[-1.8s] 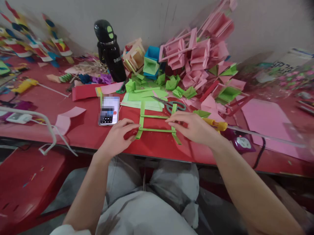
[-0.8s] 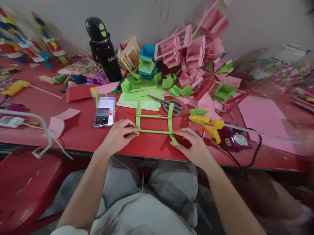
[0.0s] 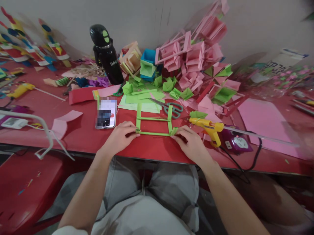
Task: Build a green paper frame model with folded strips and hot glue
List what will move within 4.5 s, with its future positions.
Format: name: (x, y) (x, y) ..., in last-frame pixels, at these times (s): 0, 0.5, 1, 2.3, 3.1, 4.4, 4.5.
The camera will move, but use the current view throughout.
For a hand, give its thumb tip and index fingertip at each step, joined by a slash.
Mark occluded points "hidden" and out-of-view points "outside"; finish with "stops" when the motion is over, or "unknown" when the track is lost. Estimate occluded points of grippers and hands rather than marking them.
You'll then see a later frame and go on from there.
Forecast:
green paper strip frame: (154, 126) (154, 125) (154, 126) (151, 126) (150, 132) (151, 136) (151, 137)
left hand: (140, 134)/(141, 134) (141, 131)/(135, 135) (142, 132)/(133, 133) (136, 118)/(135, 117) (136, 122)/(136, 119) (138, 126)/(136, 125) (138, 126)/(135, 125)
right hand: (173, 135)/(174, 138) (172, 131)/(177, 137) (171, 131)/(174, 135) (168, 115)/(168, 111) (164, 125)/(168, 124) (163, 131)/(171, 132) (163, 131)/(171, 132)

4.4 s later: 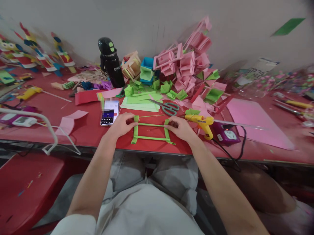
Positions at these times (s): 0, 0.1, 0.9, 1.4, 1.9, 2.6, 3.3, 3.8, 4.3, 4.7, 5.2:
left hand: (140, 122)/(137, 122) (140, 122)/(137, 122) (140, 124)/(139, 125) (134, 136)/(135, 115) (141, 137)/(139, 118) (142, 133)/(141, 120) (141, 129)/(142, 120) (141, 129)/(141, 122) (141, 129)/(141, 123) (142, 130)/(141, 122) (142, 131)/(142, 123)
right hand: (162, 125)/(169, 127) (162, 126)/(169, 127) (162, 125)/(168, 127) (164, 125)/(166, 126) (172, 129)/(167, 118) (166, 132)/(165, 123) stops

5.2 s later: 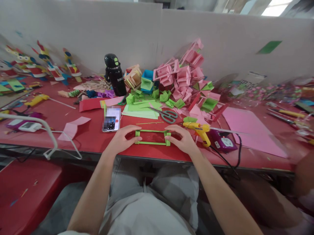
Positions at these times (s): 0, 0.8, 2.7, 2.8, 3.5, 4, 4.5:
green paper strip frame: (153, 137) (153, 139) (151, 131) stops
yellow hot glue gun: (200, 129) (200, 129) (200, 129) (200, 129) (200, 129) (200, 129) (197, 111)
folded green paper piece: (130, 99) (130, 99) (130, 99) (130, 99) (130, 99) (130, 99) (142, 96)
left hand: (142, 138)/(142, 130) (141, 136)/(141, 128) (142, 137)/(138, 121) (142, 137)/(138, 121) (132, 123)/(132, 116) (128, 101)/(126, 96) (136, 98)/(136, 96)
right hand: (165, 137)/(165, 131) (173, 130)/(167, 126) unknown

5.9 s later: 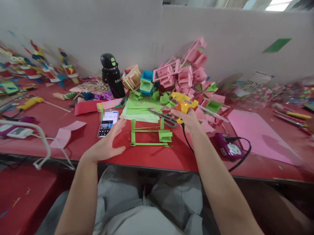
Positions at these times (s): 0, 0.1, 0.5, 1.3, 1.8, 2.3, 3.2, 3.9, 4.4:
green paper strip frame: (148, 137) (148, 137) (149, 137) (134, 109) (137, 108) stops
yellow hot glue gun: (185, 103) (183, 104) (181, 119) (208, 104) (198, 108) (196, 109) (189, 113) (184, 112) (197, 105)
folded green paper piece: (165, 136) (165, 136) (167, 135) (179, 111) (170, 120) (170, 120) (170, 120) (161, 119) (159, 123)
left hand: (127, 145)/(126, 118) (131, 150)/(126, 116) (138, 146)/(132, 118) (136, 120)/(124, 111) (155, 123)/(156, 120) (144, 134)/(149, 127) (151, 125)/(152, 124) (161, 121)/(159, 116) (160, 116)/(155, 121)
right hand: (171, 111)/(173, 109) (170, 118)/(172, 114) (173, 137)/(174, 128) (185, 113)/(192, 108) (177, 119)/(181, 114) (176, 119)/(179, 114) (173, 124)/(175, 118) (172, 116)/(174, 115) (184, 105)/(185, 106)

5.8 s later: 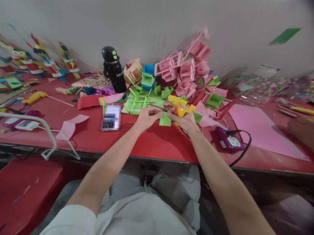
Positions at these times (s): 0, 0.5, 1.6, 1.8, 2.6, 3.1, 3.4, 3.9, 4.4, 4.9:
yellow hot glue gun: (182, 106) (181, 106) (176, 114) (176, 114) (176, 113) (172, 121) stops
folded green paper piece: (165, 120) (165, 119) (158, 113) (158, 113) (156, 113) (154, 108) (155, 107) (155, 107) (155, 106) (160, 99)
folded green paper piece: (198, 117) (198, 117) (198, 117) (198, 117) (198, 117) (198, 117) (198, 117) (196, 118) (185, 110) (173, 100)
left hand: (164, 114)/(163, 113) (163, 115)/(162, 113) (154, 111)/(154, 108) (154, 112)/(155, 109) (152, 110)/(153, 107) (149, 107)/(149, 104) (150, 107)/(150, 104) (150, 107)/(150, 104) (150, 107)/(151, 104) (155, 98)/(154, 94)
right hand: (168, 114)/(172, 112) (168, 113)/(172, 112) (168, 117)/(167, 116) (168, 117)/(167, 116) (169, 116)/(167, 112) (167, 127)/(168, 124) (170, 132)/(172, 124) (202, 118)/(201, 111) unknown

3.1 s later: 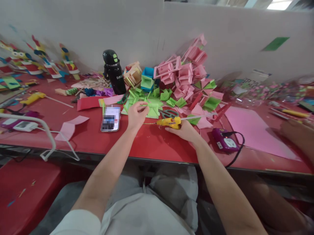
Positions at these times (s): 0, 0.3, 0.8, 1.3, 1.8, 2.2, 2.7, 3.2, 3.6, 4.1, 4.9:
folded green paper piece: (153, 110) (154, 109) (154, 109) (154, 107) (158, 102) (161, 102) (165, 100) (167, 102) stops
folded green paper piece: (194, 120) (194, 120) (193, 120) (183, 112) (171, 102) (171, 106) stops
left hand: (148, 108)/(148, 105) (149, 109)/(149, 106) (149, 109)/(149, 106) (149, 108)/(150, 106) (154, 100)/(153, 96) (156, 101)/(156, 97) (159, 101)/(161, 98) (160, 103)/(164, 100) (165, 106)/(165, 103) (164, 105)/(166, 101) (166, 106)/(166, 105)
right hand: (166, 129)/(167, 125) (168, 133)/(170, 125) (199, 119)/(198, 113) unknown

